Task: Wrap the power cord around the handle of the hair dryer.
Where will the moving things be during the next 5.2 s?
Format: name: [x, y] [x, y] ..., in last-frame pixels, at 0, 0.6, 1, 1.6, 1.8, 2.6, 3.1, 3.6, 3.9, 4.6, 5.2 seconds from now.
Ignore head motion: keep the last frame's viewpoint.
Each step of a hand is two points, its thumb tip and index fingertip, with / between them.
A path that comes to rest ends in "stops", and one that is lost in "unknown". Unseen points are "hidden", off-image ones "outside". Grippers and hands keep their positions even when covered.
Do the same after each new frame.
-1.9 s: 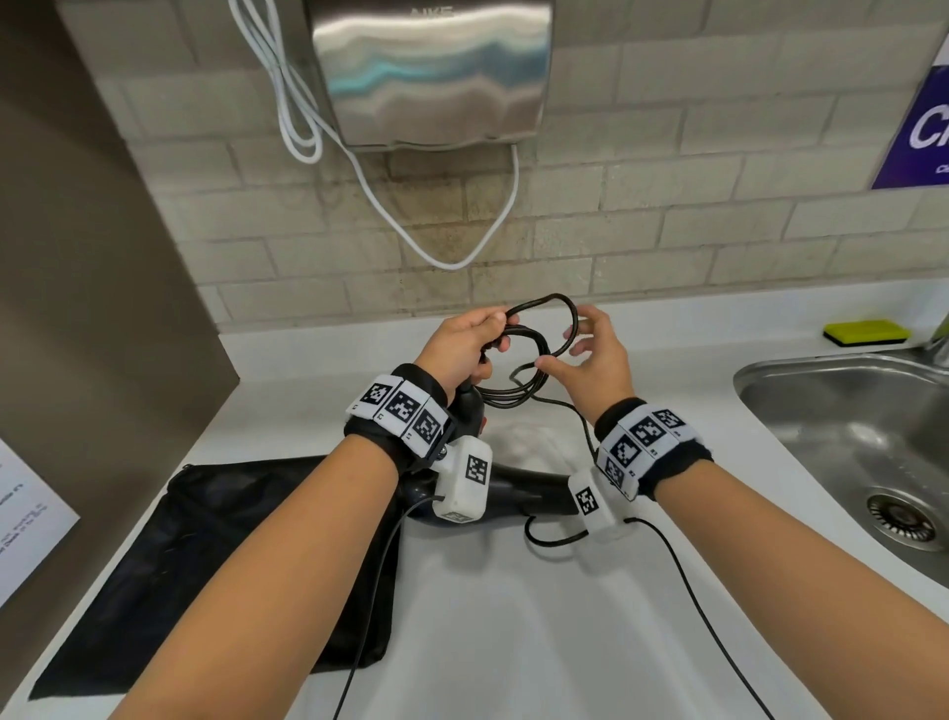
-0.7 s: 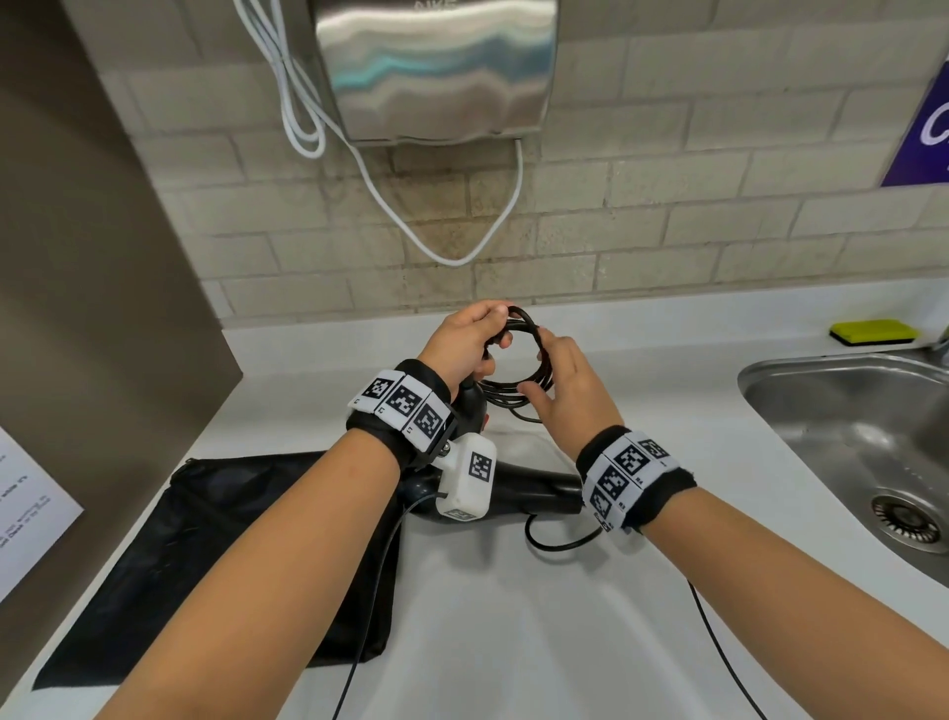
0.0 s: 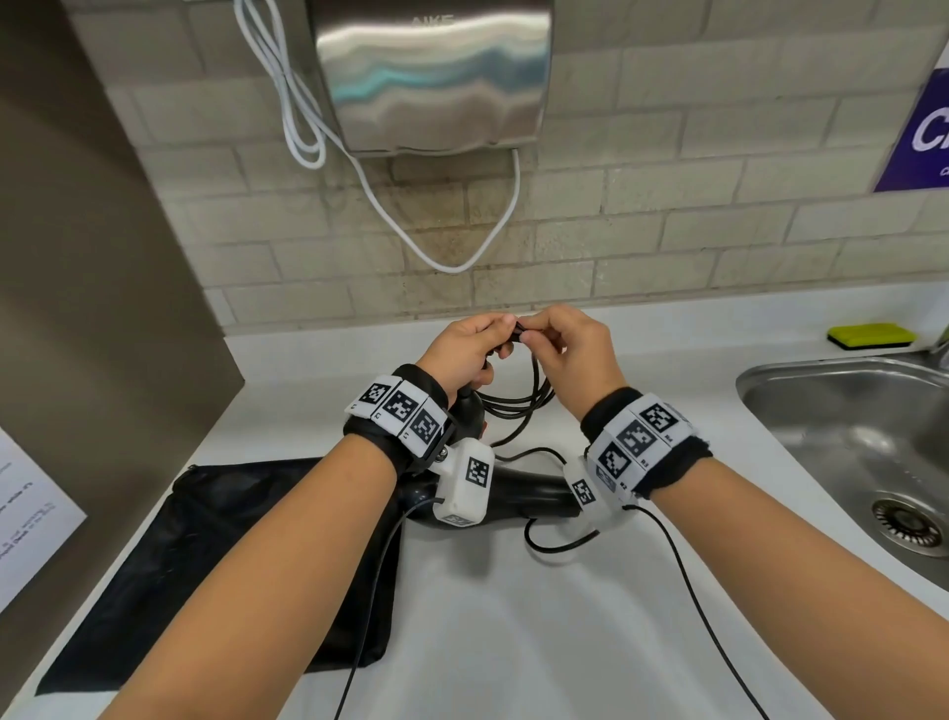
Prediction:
black power cord: [519, 379] [520, 402] [532, 392] [530, 380] [531, 372] [539, 373] [537, 372] [528, 354] [542, 359] stops
left hand: [511, 312]/[529, 328] [523, 351]/[527, 350] [520, 353]/[524, 344] [525, 331]/[535, 343] [513, 325]/[531, 321] [513, 319]/[529, 323] [511, 317]/[525, 321] [491, 300]/[503, 303] [497, 302]/[507, 305] [519, 324]/[534, 320] [515, 318]/[530, 323]
right hand: [522, 334]/[519, 334] [506, 376]/[499, 381] [548, 344]/[552, 375] [540, 312]/[535, 332] [557, 330]/[532, 328] [669, 485]/[640, 460] [643, 497]/[637, 499] [672, 522]/[679, 527] [597, 472]/[592, 473] [542, 363]/[565, 356] [522, 365]/[540, 318]

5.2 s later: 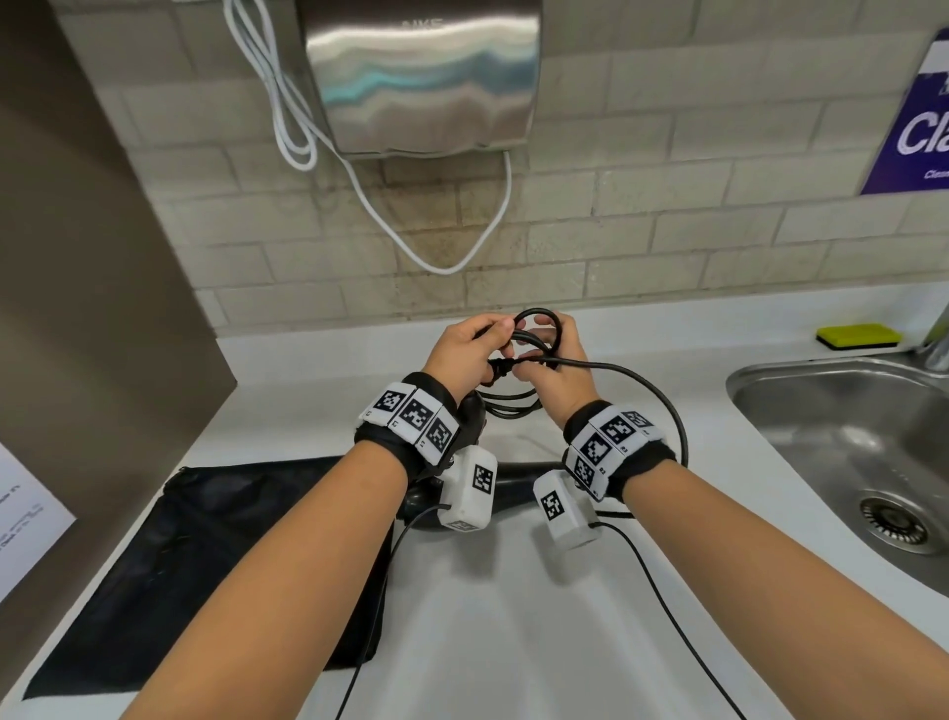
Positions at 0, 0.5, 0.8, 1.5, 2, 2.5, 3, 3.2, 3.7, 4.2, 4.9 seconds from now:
black power cord: [529, 364] [533, 361] [530, 362] [522, 355] [503, 351] [510, 354] [517, 349] [522, 345] [529, 363] [515, 347] [521, 349]
left hand: [505, 320]/[520, 325] [501, 317]/[516, 322] [502, 317]/[518, 323] [490, 304]/[503, 309] [456, 298]/[471, 300] [479, 309]/[496, 299] [493, 308]/[511, 310] [491, 309]/[506, 308] [500, 310]/[514, 318] [485, 300]/[491, 317] [500, 308]/[504, 322]
right hand: [512, 366]/[530, 320] [538, 355]/[554, 362] [535, 354]/[544, 358] [524, 380]/[540, 379] [617, 453]/[620, 462] [552, 368]/[539, 349] [516, 347]/[510, 349] [502, 378]/[487, 362] [576, 345]/[573, 351] [540, 351]/[546, 357] [519, 351]/[531, 369]

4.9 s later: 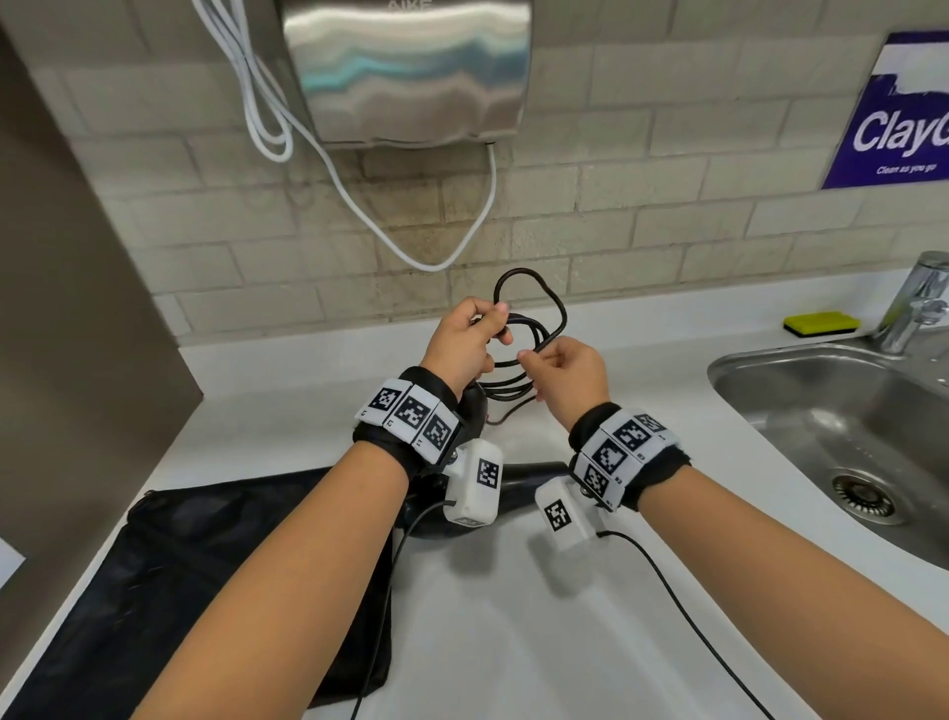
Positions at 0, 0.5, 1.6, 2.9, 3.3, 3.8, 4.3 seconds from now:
black power cord: [523, 344] [520, 349] [517, 369] [523, 394] [522, 388] [521, 388] [534, 376]
left hand: [501, 302]/[505, 317] [500, 300]/[510, 305] [508, 303]/[519, 317] [522, 331]/[526, 336] [502, 330]/[506, 332] [530, 346]/[537, 351] [522, 330]/[536, 317]
right hand: [520, 347]/[535, 365] [509, 375]/[540, 306] [542, 316]/[542, 314] [509, 360]/[501, 340] [539, 342]/[537, 372] [524, 303]/[520, 320] [580, 331]/[579, 334]

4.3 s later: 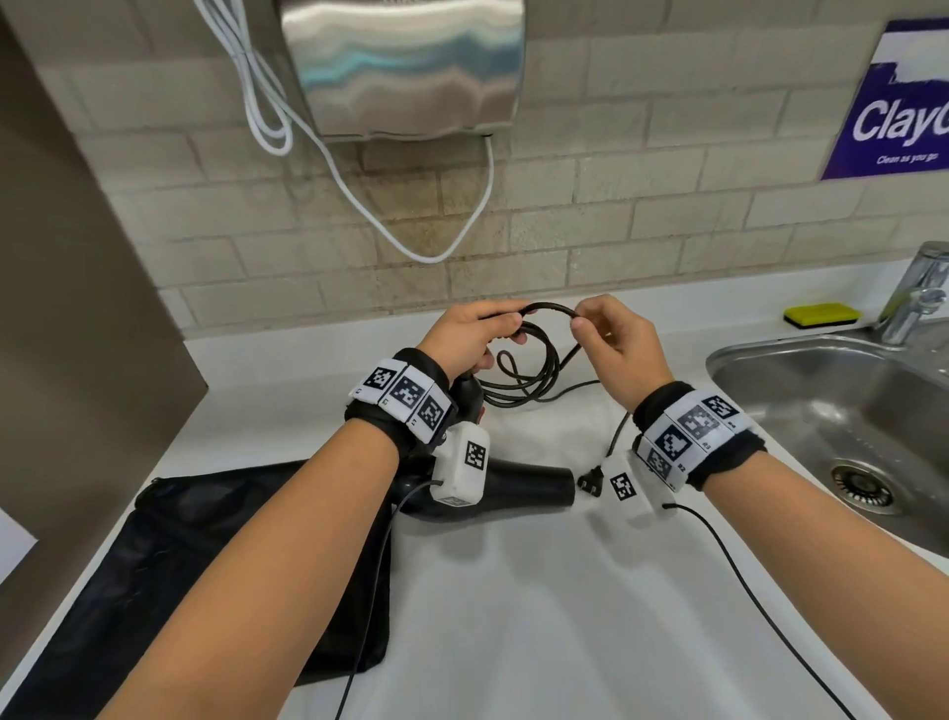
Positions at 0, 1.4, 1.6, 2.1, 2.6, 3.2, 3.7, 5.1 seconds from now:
black power cord: [528, 364] [529, 338] [530, 323] [533, 315] [510, 344] [512, 347] [517, 347] [516, 339]
left hand: [516, 318]/[530, 306] [500, 298]/[510, 296] [499, 303]/[510, 302] [499, 301]/[511, 306] [491, 295]/[504, 300] [493, 297]/[506, 300] [497, 292]/[510, 300] [507, 301]/[517, 311]
right hand: [574, 319]/[573, 323] [525, 359]/[565, 336] [498, 353]/[522, 328] [506, 391]/[506, 387] [538, 387]/[528, 385] [535, 384]/[525, 386] [605, 422]/[596, 422] [519, 322]/[528, 316]

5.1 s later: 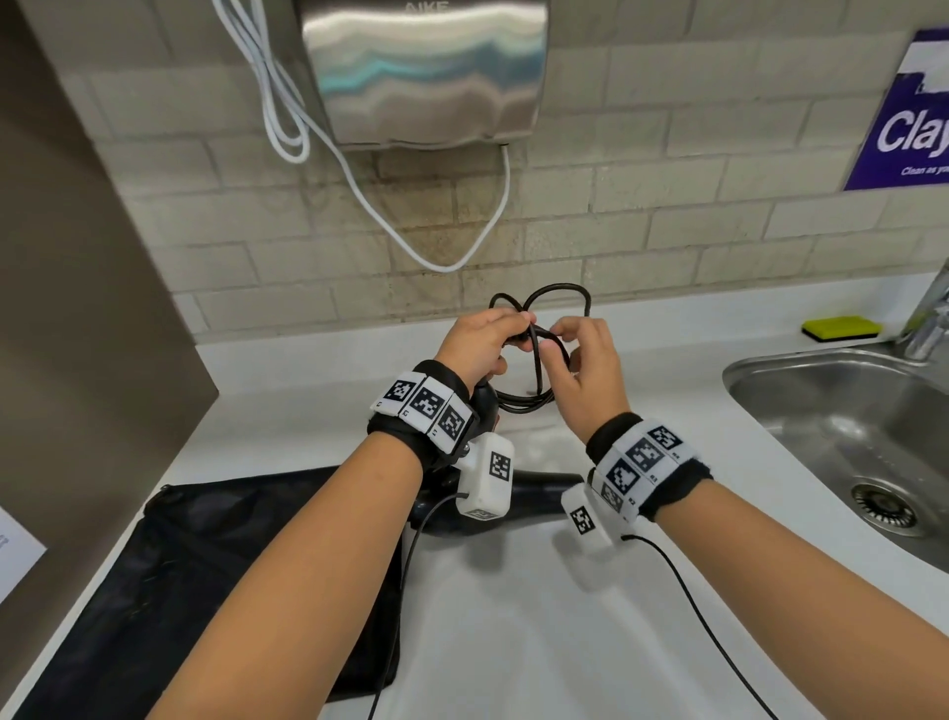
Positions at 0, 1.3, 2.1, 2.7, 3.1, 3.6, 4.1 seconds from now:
right hand: [538, 336]/[546, 328] [542, 349]/[545, 334] [529, 374]/[531, 385] [588, 285]/[578, 258] [606, 307]/[598, 295] [550, 336]/[568, 343] [554, 322]/[543, 305]

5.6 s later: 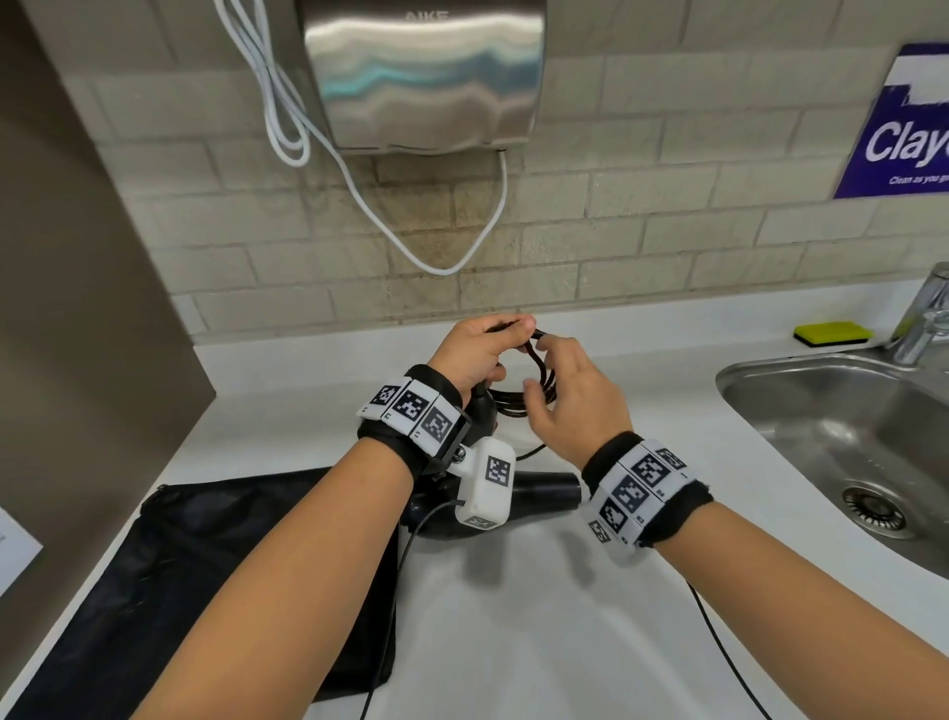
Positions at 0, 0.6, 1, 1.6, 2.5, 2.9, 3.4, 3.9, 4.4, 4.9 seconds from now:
black hair dryer: [495, 491] [495, 499] [491, 501] [481, 499] [482, 478] [476, 476] [470, 474] [480, 480] stops
black power cord: [523, 376] [532, 394] [533, 402] [536, 400] [515, 371] [518, 360] [508, 349] [525, 356] [521, 349] [521, 365]
left hand: [531, 321]/[537, 323] [535, 349]/[544, 344] [525, 340]/[534, 340] [525, 349]/[536, 349] [495, 317]/[501, 306] [486, 310]/[487, 299] [471, 300]/[468, 289] [498, 305]/[497, 297] [484, 298]/[482, 291] [492, 301]/[485, 295]
right hand: [524, 376]/[535, 346] [534, 379]/[526, 376] [560, 342]/[536, 369] [562, 327]/[563, 352] [550, 390]/[536, 398] [572, 413]/[555, 423] [559, 433]/[534, 418] [575, 411]/[565, 407] [578, 434]/[586, 447] [603, 480]/[576, 487]

